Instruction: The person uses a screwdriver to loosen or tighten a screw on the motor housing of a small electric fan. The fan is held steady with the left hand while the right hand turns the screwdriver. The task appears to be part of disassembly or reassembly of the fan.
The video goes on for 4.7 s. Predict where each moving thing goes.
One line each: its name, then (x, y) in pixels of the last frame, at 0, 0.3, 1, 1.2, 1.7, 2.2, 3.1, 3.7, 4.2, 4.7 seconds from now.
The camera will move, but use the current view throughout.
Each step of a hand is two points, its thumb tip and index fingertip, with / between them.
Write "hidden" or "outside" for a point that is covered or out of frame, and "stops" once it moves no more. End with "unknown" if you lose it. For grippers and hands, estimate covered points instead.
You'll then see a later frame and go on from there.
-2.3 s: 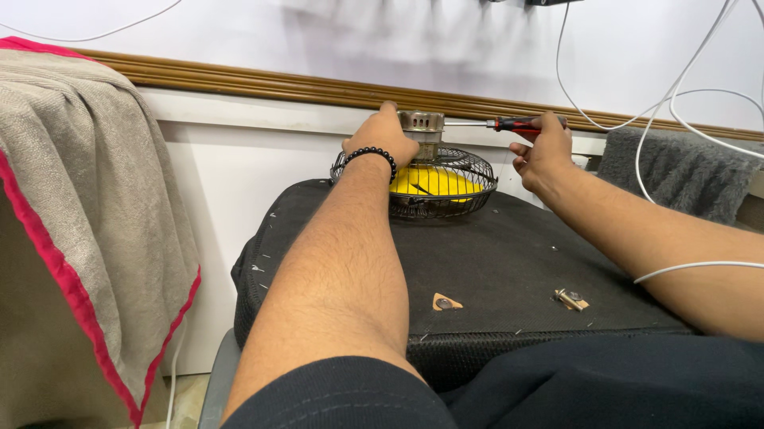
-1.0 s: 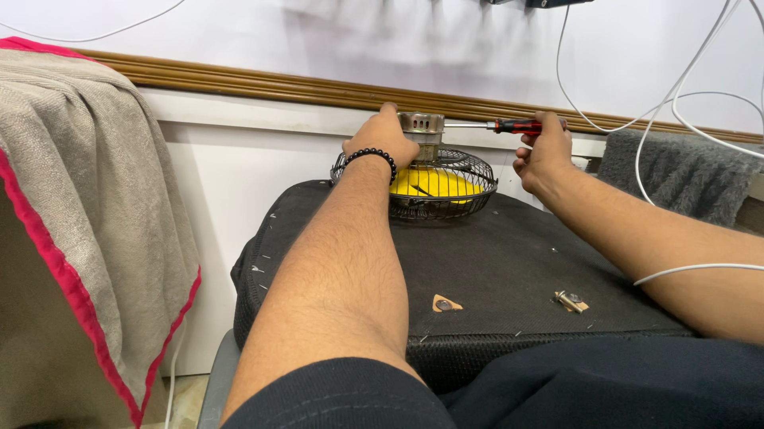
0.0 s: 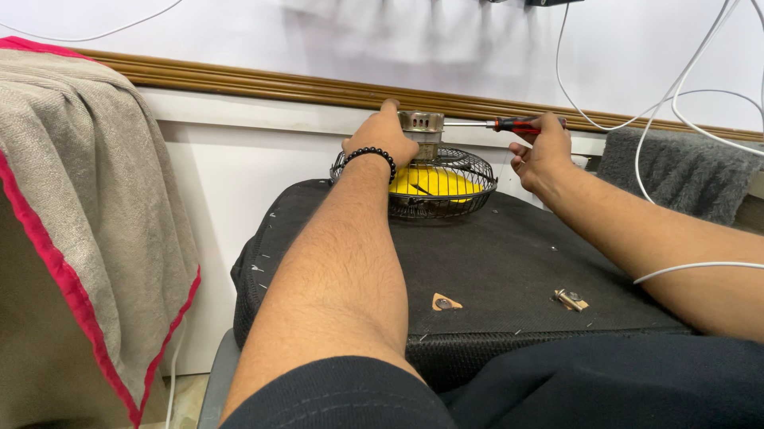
left hand: (409, 151)/(393, 108) (408, 149)/(393, 109) (408, 148)/(392, 108) (409, 147)/(392, 106) (408, 147)/(391, 106) (407, 149)/(391, 108) (404, 116)/(376, 94) (342, 66)/(343, 85) (329, 70)/(341, 90) (365, 87)/(360, 100)
right hand: (538, 122)/(539, 124) (542, 116)/(532, 126) (537, 120)/(530, 124) (537, 110)/(536, 126) (536, 110)/(535, 127) (533, 114)/(533, 124) (539, 118)/(533, 123) (535, 113)/(531, 126) (531, 118)/(519, 125) (529, 120)/(519, 125)

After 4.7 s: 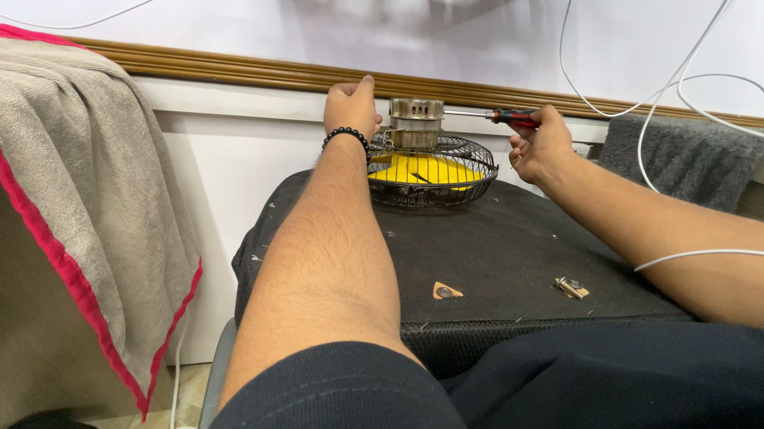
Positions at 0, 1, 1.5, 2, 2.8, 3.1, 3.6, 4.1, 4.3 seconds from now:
left hand: (369, 78)/(364, 91) (413, 120)/(389, 97) (409, 121)/(389, 98) stops
right hand: (534, 112)/(524, 117) (539, 105)/(531, 118) (537, 104)/(530, 119) (541, 105)/(533, 122) (544, 112)/(533, 122) (540, 103)/(531, 121) (540, 103)/(535, 122) (541, 101)/(533, 120) (547, 101)/(532, 121)

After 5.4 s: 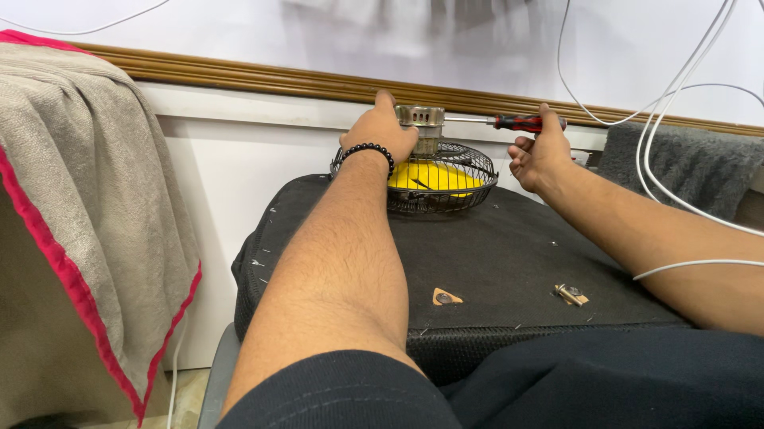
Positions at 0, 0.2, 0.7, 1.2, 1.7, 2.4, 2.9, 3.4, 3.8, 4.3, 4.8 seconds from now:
right hand: (546, 107)/(533, 126) (545, 105)/(531, 115) (536, 116)/(528, 121) (534, 114)/(541, 111) (534, 104)/(541, 114) (536, 99)/(539, 113) (532, 109)/(536, 112) (530, 110)/(532, 112) (534, 106)/(532, 118) stops

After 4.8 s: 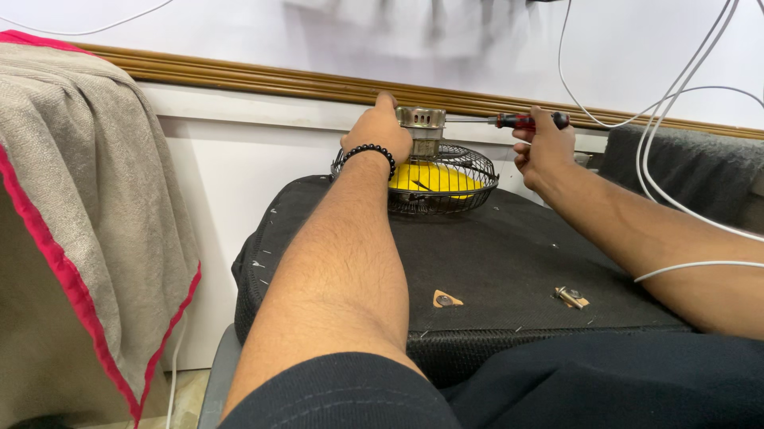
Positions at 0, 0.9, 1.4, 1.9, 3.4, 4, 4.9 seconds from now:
right hand: (537, 110)/(536, 119) (539, 117)/(548, 117) (546, 114)/(555, 114) (544, 113)/(550, 115) (540, 102)/(552, 103) (542, 109)/(546, 112) (539, 113)/(532, 121)

